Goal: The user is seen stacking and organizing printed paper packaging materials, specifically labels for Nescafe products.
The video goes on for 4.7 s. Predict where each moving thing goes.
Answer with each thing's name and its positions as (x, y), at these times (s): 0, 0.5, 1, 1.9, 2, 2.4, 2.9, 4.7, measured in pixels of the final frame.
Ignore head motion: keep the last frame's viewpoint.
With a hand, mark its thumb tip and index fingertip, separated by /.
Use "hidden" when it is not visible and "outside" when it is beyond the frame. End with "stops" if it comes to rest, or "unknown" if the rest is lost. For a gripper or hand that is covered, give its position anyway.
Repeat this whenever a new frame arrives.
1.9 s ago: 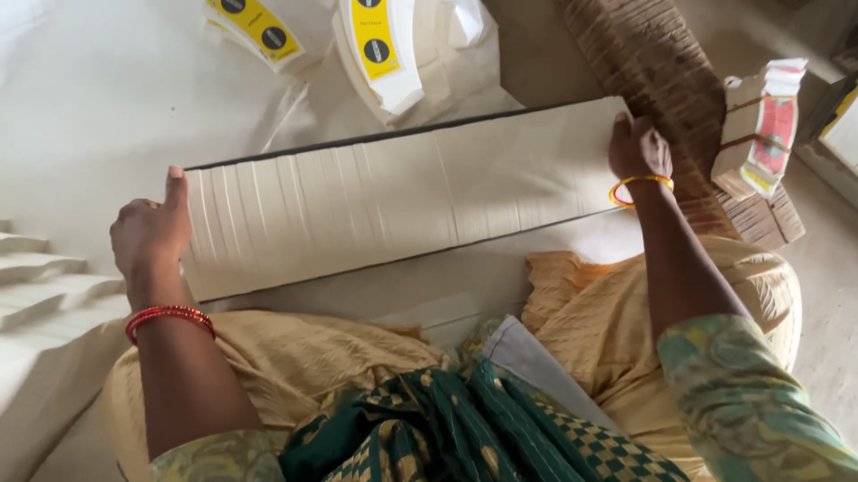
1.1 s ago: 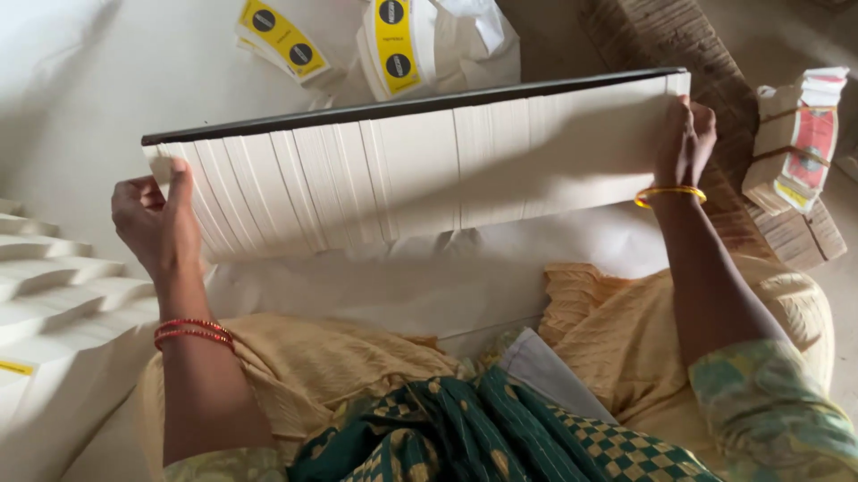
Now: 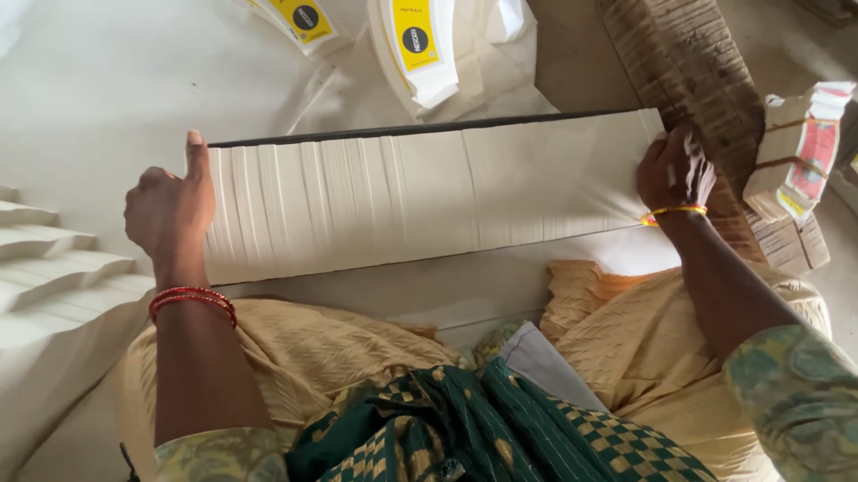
thin bunch of yellow labels: hidden hidden (404, 57) (435, 79) (438, 90) (447, 187) (463, 186) (518, 123)
left hand: (196, 138)/(179, 194) (224, 136)/(156, 144) (226, 124)/(177, 129) (226, 120)/(188, 117) (239, 113)/(214, 106) (385, 163)/(385, 157) (438, 177)/(430, 171) (81, 139)/(91, 131)
right hand: (660, 139)/(673, 140) (541, 106)/(539, 74) (432, 38)/(375, 47) (463, 65)/(437, 60) (465, 85)/(455, 76) (476, 194)/(477, 181) (484, 196)/(488, 163) (547, 155)/(556, 140)

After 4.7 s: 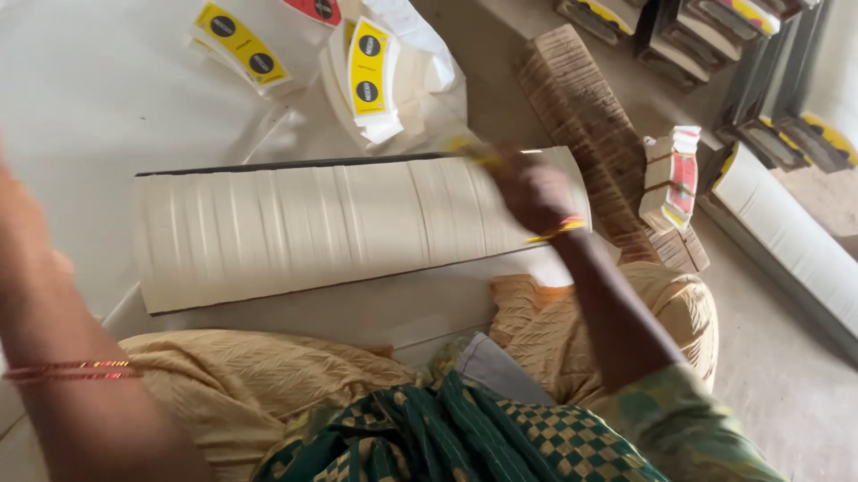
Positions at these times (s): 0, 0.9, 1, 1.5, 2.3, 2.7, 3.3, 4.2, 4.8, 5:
metal tray packed with paper labels: (369, 228) (373, 216) (375, 220) (370, 214) (371, 213) (364, 210) (371, 211) stops
rubber-banded bundle of red labels: (672, 178) (672, 178) (672, 178) (672, 178) (672, 178) (672, 178) (672, 178) (615, 154) (654, 137) (584, 180)
thin bunch of yellow labels: (469, 147) (586, 148) (587, 153) (585, 148) (581, 156) (580, 149) (572, 150) (567, 194) hidden hidden
left hand: (12, 156)/(23, 149) (149, 164)/(127, 214) (148, 160)/(124, 204) (147, 150)/(101, 191) (155, 154)/(100, 191) (142, 148)/(107, 184) (141, 147)/(113, 184) (153, 162)/(119, 187) (162, 156)/(128, 178) (157, 152)/(112, 176)
right hand: (497, 175)/(503, 162) (580, 155)/(597, 148) (580, 154)/(596, 149) (581, 153)/(595, 145) (576, 157)/(586, 157) (578, 153)/(590, 157) (572, 157)/(580, 161) (620, 177)/(642, 144) (606, 187)/(605, 176) (621, 214)/(622, 183)

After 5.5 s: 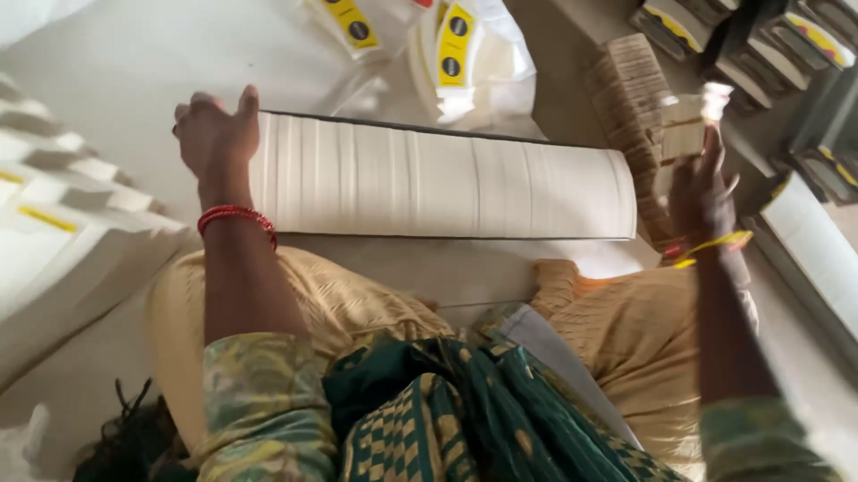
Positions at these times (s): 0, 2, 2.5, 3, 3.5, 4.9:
metal tray packed with paper labels: (440, 181) hidden (432, 178) (420, 191) (424, 185) (686, 214)
rubber-banded bundle of red labels: (692, 134) (245, 131) (473, 57) (681, 126) (700, 134) (700, 134)
right hand: (603, 209)/(605, 182) (283, 160)/(259, 118) (494, 130)/(492, 109) (657, 155)/(688, 129) (609, 152)/(606, 168) outside

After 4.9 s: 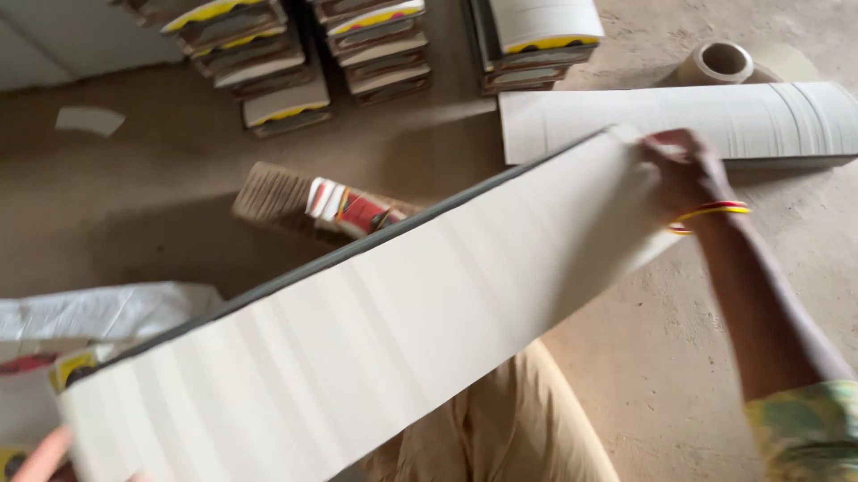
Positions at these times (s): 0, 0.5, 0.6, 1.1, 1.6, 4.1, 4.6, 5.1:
metal tray packed with paper labels: (369, 328) (711, 66) (693, 71) (651, 135) (649, 124) hidden hidden (510, 151)
rubber-banded bundle of red labels: (355, 212) (355, 212) (355, 212) (355, 212) (355, 212) hidden hidden (336, 170)
left hand: (115, 460)/(56, 407) (487, 156)/(457, 124) (490, 147)/(465, 119) (499, 144)/(483, 120) (487, 146)/(479, 124) unknown

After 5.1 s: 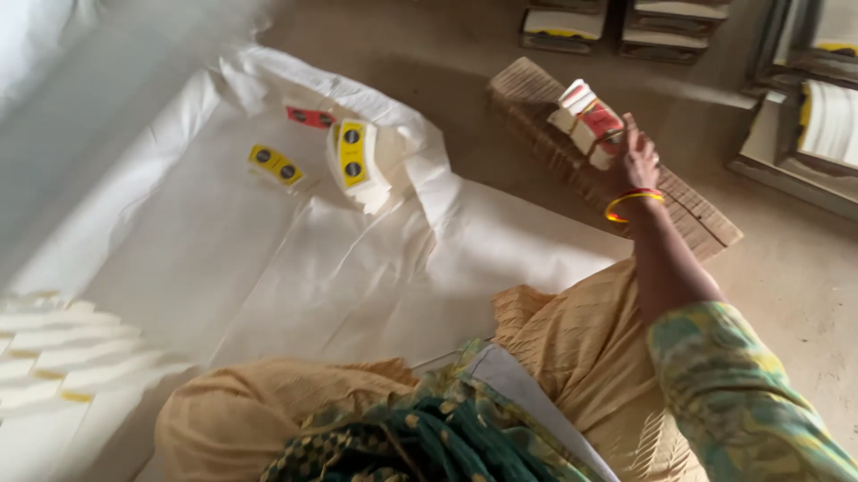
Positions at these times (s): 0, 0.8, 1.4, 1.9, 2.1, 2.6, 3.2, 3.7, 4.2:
rubber-banded bundle of red labels: (590, 123) (699, 221) (675, 199) stops
long grey metal tray: (108, 303) (461, 236) (477, 230) (485, 210) stops
thick stack of yellow Nescafe labels: (355, 158) (355, 158) (355, 158) (325, 187) (330, 185) (312, 193) (285, 199) (318, 252) (364, 256)
right hand: (584, 161)/(631, 112) (695, 269)/(740, 222) (684, 212)/(715, 181) (353, 193)/(371, 196) (349, 192)/(367, 192) (329, 203)/(345, 199) (309, 200)/(320, 197) (355, 262)/(324, 198) (406, 266)/(375, 234)

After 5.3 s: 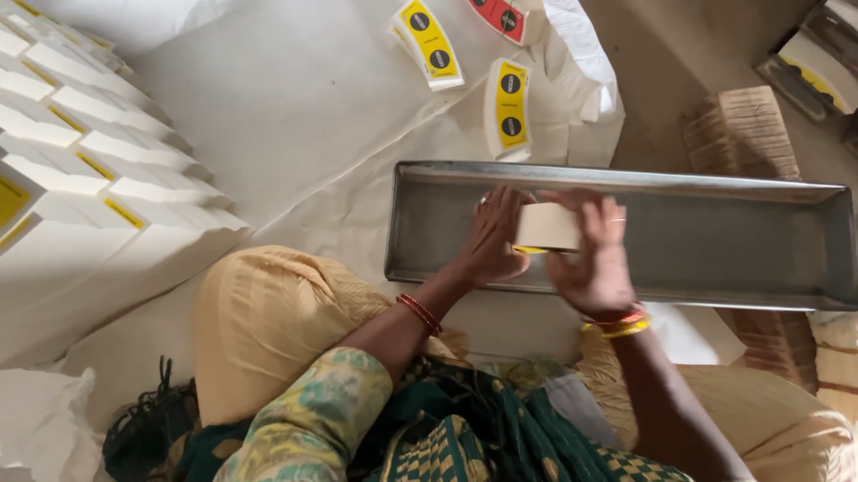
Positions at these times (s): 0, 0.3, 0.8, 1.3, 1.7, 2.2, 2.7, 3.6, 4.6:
thick stack of yellow Nescafe labels: (548, 228) (544, 232) (528, 222) (433, 221) (429, 226) (427, 238) (425, 248) stops
small stack of yellow Nescafe labels: (509, 107) (509, 107) (509, 107) (509, 107) (509, 107) (509, 107) (528, 125) (430, 82) (343, 114)
left hand: (517, 254)/(525, 208) (515, 244)/(531, 192) (515, 198)/(516, 219) (456, 221)/(411, 189) (452, 233)/(400, 177) (480, 198)/(443, 151) (481, 155)/(447, 120) (415, 87)/(396, 100) (318, 103)/(328, 110)
right hand: (554, 251)/(550, 202) (541, 263)/(539, 199) (515, 265)/(529, 236) (511, 266)/(537, 218) (515, 257)/(523, 225) (517, 254)/(521, 229) (523, 143)/(552, 138) (439, 82)/(435, 76) (429, 84)/(454, 83)

